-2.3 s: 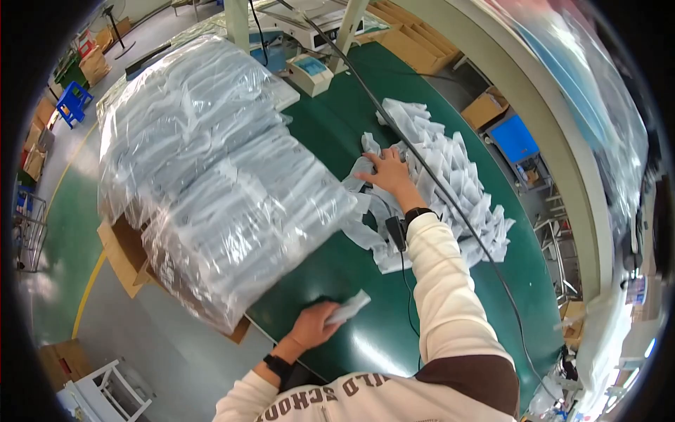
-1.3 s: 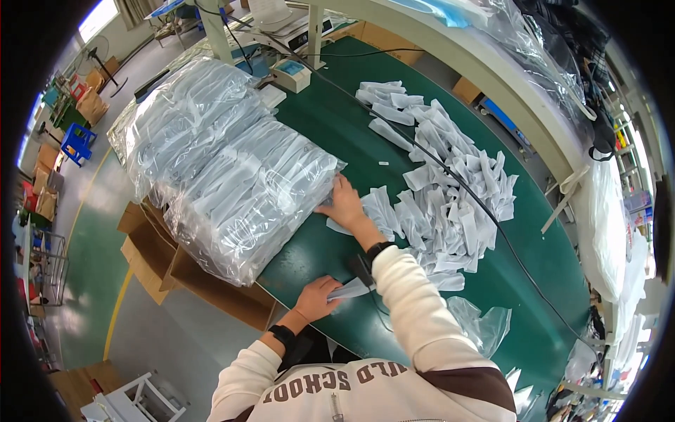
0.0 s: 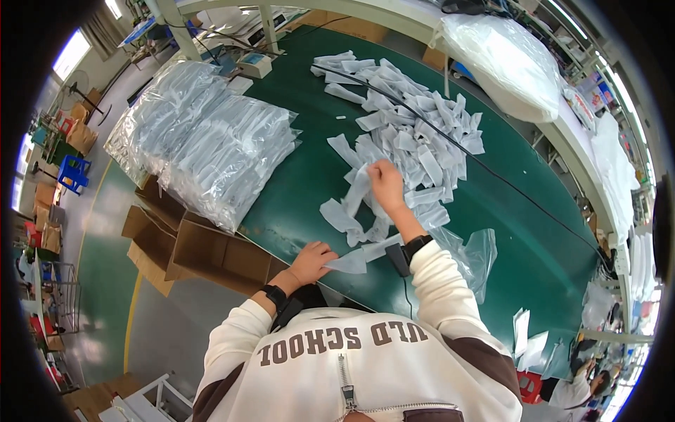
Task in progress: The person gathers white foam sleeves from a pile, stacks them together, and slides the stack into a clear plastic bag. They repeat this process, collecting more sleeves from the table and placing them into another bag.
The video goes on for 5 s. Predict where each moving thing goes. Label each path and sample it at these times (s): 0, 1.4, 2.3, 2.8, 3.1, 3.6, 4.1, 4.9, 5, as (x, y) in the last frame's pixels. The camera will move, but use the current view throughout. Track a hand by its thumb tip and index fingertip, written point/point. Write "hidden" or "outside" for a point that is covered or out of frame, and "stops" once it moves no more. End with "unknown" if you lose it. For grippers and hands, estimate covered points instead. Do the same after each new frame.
stack of white foam sleeves: (346, 264) (363, 298) (371, 291) (375, 296) stops
white foam sleeve: hidden (396, 242) (392, 244) (385, 274) (377, 279) hidden hidden hidden hidden
white foam sleeve: hidden (385, 206) (385, 206) (385, 206) (385, 206) (384, 200) (405, 228) (397, 258) (394, 263)
left hand: (330, 269)/(335, 259) (341, 294)/(353, 290) (351, 289)/(363, 285) (362, 287)/(379, 280) (357, 291)/(372, 284) (356, 292)/(370, 279) (356, 292)/(377, 275) stops
right hand: (367, 172)/(371, 172) (392, 273)/(389, 273) (380, 247)/(396, 254) (394, 287)/(397, 276) (387, 291)/(389, 280) (371, 203)/(389, 210) (415, 241)/(419, 237) (401, 283)/(405, 275) (401, 287)/(402, 279)

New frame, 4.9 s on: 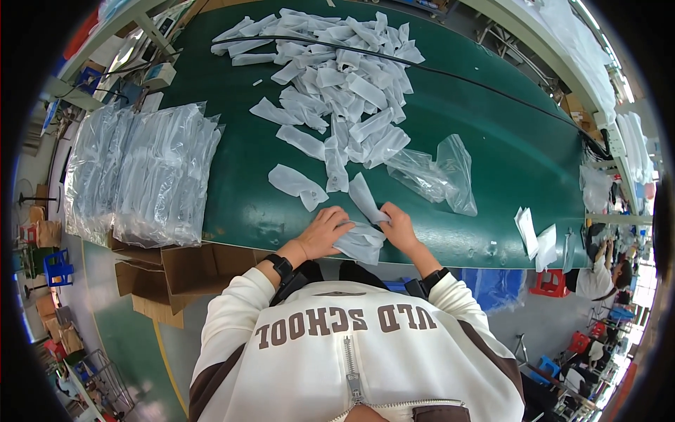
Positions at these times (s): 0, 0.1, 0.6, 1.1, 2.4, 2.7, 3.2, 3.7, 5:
clear plastic bag: (438, 176) (438, 176) (438, 176) (438, 176) (438, 176) (438, 176) (434, 172) (480, 178) (474, 195)
stack of white foam sleeves: (359, 242) (358, 243) (363, 243) (357, 244) (353, 216) (377, 230) (422, 219) (461, 209) (473, 183)
white foam sleeve: (366, 199) (364, 206) (369, 227) hidden hidden hidden hidden hidden hidden
white foam sleeve: (336, 167) (336, 167) (336, 167) (322, 195) hidden hidden hidden hidden hidden
left hand: (339, 251)/(354, 229) (341, 248)/(356, 227) (342, 251)/(359, 232) (340, 254)/(352, 222) (340, 231)/(351, 204) (361, 239)/(378, 212) (401, 166)/(406, 158) (441, 197)/(450, 188) (478, 243)/(486, 237)
right hand: (382, 222)/(382, 213) (383, 226)/(381, 218) (389, 216)/(379, 211) (335, 200)/(325, 185) (354, 236)/(355, 197) (368, 249)/(379, 213) unknown

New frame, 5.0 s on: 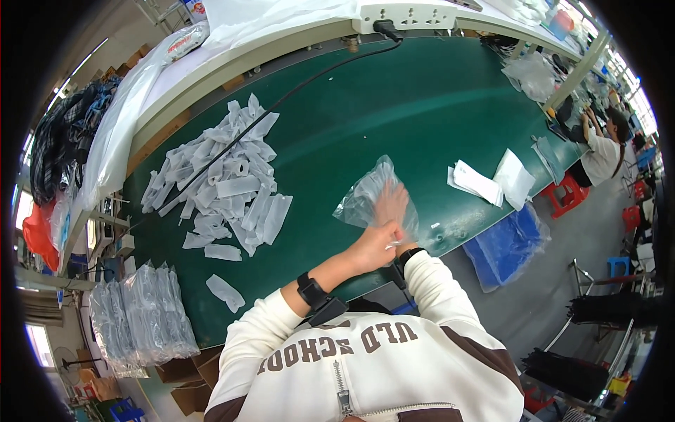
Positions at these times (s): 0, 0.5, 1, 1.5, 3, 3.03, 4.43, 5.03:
clear plastic bag: (377, 200) (394, 188) (396, 194) stops
stack of white foam sleeves: (378, 188) (404, 171) stops
stack of white foam sleeves: (225, 292) (225, 292) (225, 291) (228, 284) (246, 298) (247, 298) (247, 299) (256, 302)
white foam sleeve: (223, 252) (223, 252) (223, 252) (223, 252) (248, 291) (249, 291) hidden hidden
white foam sleeve: hidden hidden (196, 242) (196, 242) (196, 242) (196, 242) (231, 291) hidden
white foam sleeve: hidden hidden hidden hidden hidden hidden (217, 230) (225, 243)
left hand: (394, 248)/(398, 237) (405, 245)/(409, 232) (227, 288)/(208, 287) (246, 295)/(230, 291) (250, 307)/(244, 298) (251, 307)/(245, 299) (251, 310)/(244, 296) (264, 315)/(247, 295)
right hand: (383, 196)/(392, 178) (398, 187)/(409, 165) (449, 245)/(454, 245) (249, 274)/(248, 263) (260, 285)/(254, 282) (261, 286)/(255, 283) (259, 290)/(252, 281) (242, 267)/(235, 252)

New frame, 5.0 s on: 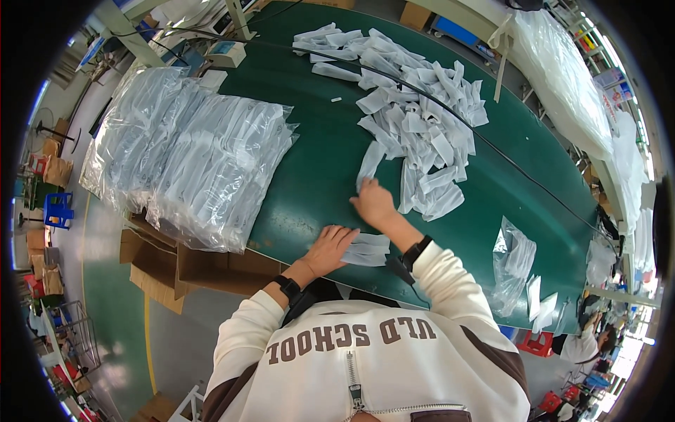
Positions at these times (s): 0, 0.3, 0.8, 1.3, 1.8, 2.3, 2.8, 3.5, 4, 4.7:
stack of white foam sleeves: (364, 249) (367, 250) (364, 243) (377, 252) (378, 257) (382, 253) (384, 253) (499, 325) (512, 293) (504, 242)
white foam sleeve: (370, 165) (352, 187) (360, 224) hidden hidden hidden hidden hidden hidden hidden
white foam sleeve: hidden hidden (409, 187) (407, 178) (372, 216) hidden hidden hidden hidden hidden
left hand: (348, 260)/(357, 234) (349, 261)/(358, 232) (352, 255)/(356, 232) (358, 266)/(369, 235) (359, 267)/(375, 236) (364, 265)/(380, 232) (359, 256)/(384, 235) (493, 293)/(496, 290) (496, 286)/(495, 283) (492, 292)/(493, 288)
right hand: (361, 199)/(366, 179) (367, 182)/(368, 170) (375, 230)/(378, 226) (401, 196)/(409, 190) (390, 230)/(389, 218) (380, 261)/(394, 228) (373, 266)/(387, 232) (481, 334)/(490, 317) (509, 291)/(500, 277) (481, 247)/(501, 245)

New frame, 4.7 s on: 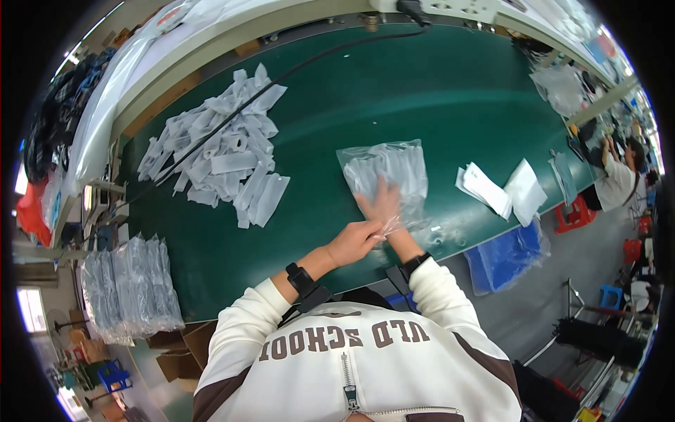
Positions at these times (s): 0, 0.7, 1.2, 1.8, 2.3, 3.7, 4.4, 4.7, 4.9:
stack of white foam sleeves: (270, 198) (271, 198) (283, 213) (289, 262) (287, 269) (277, 264) stops
white foam sleeve: hidden hidden hidden (310, 204) (291, 238) hidden hidden hidden hidden
white foam sleeve: hidden hidden (260, 185) (260, 185) (260, 185) (260, 185) (269, 223) (267, 244) (271, 248)
left hand: (382, 240)/(378, 235) (272, 220)/(262, 210) (301, 260)/(303, 251) (278, 266)/(283, 255) (281, 266)/(280, 259) (274, 276)/(269, 263) (277, 278)/(270, 255) (275, 272)/(270, 249) (279, 275)/(276, 253)
right hand: (359, 199)/(385, 177) (396, 240)/(401, 240) (295, 233)/(303, 228) (309, 240)/(308, 227) (313, 245)/(309, 241) (284, 248)/(287, 240) (286, 235)/(288, 220) (292, 245)/(283, 237) (298, 247)/(288, 239)

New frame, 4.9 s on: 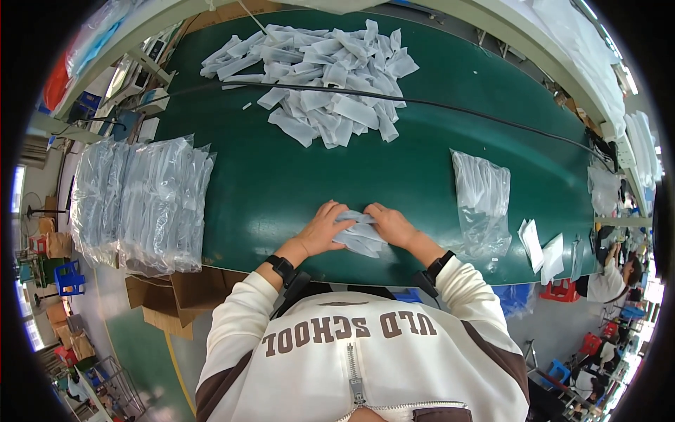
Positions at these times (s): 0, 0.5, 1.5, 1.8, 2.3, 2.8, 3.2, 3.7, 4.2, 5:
stack of white foam sleeves: (359, 234) (367, 237) (377, 230) (368, 232) (449, 277) (489, 243) (491, 196) (482, 186) stops
left hand: (344, 246)/(354, 223) (351, 252)/(360, 216) (359, 247)/(367, 218) (356, 227)/(359, 219) (439, 248)/(446, 233) (474, 245)/(474, 243) (475, 253)/(474, 251) (471, 254)/(470, 251) (338, 118)/(337, 89) (350, 202)/(358, 183)
right hand: (375, 225)/(370, 213) (348, 117)/(353, 101) (377, 231)/(387, 202) (359, 249)/(365, 215) (428, 292)/(452, 273) (470, 246)/(476, 233) (478, 188)/(505, 186) (465, 202)/(476, 200) (484, 271)/(482, 271) (355, 158)/(357, 137)

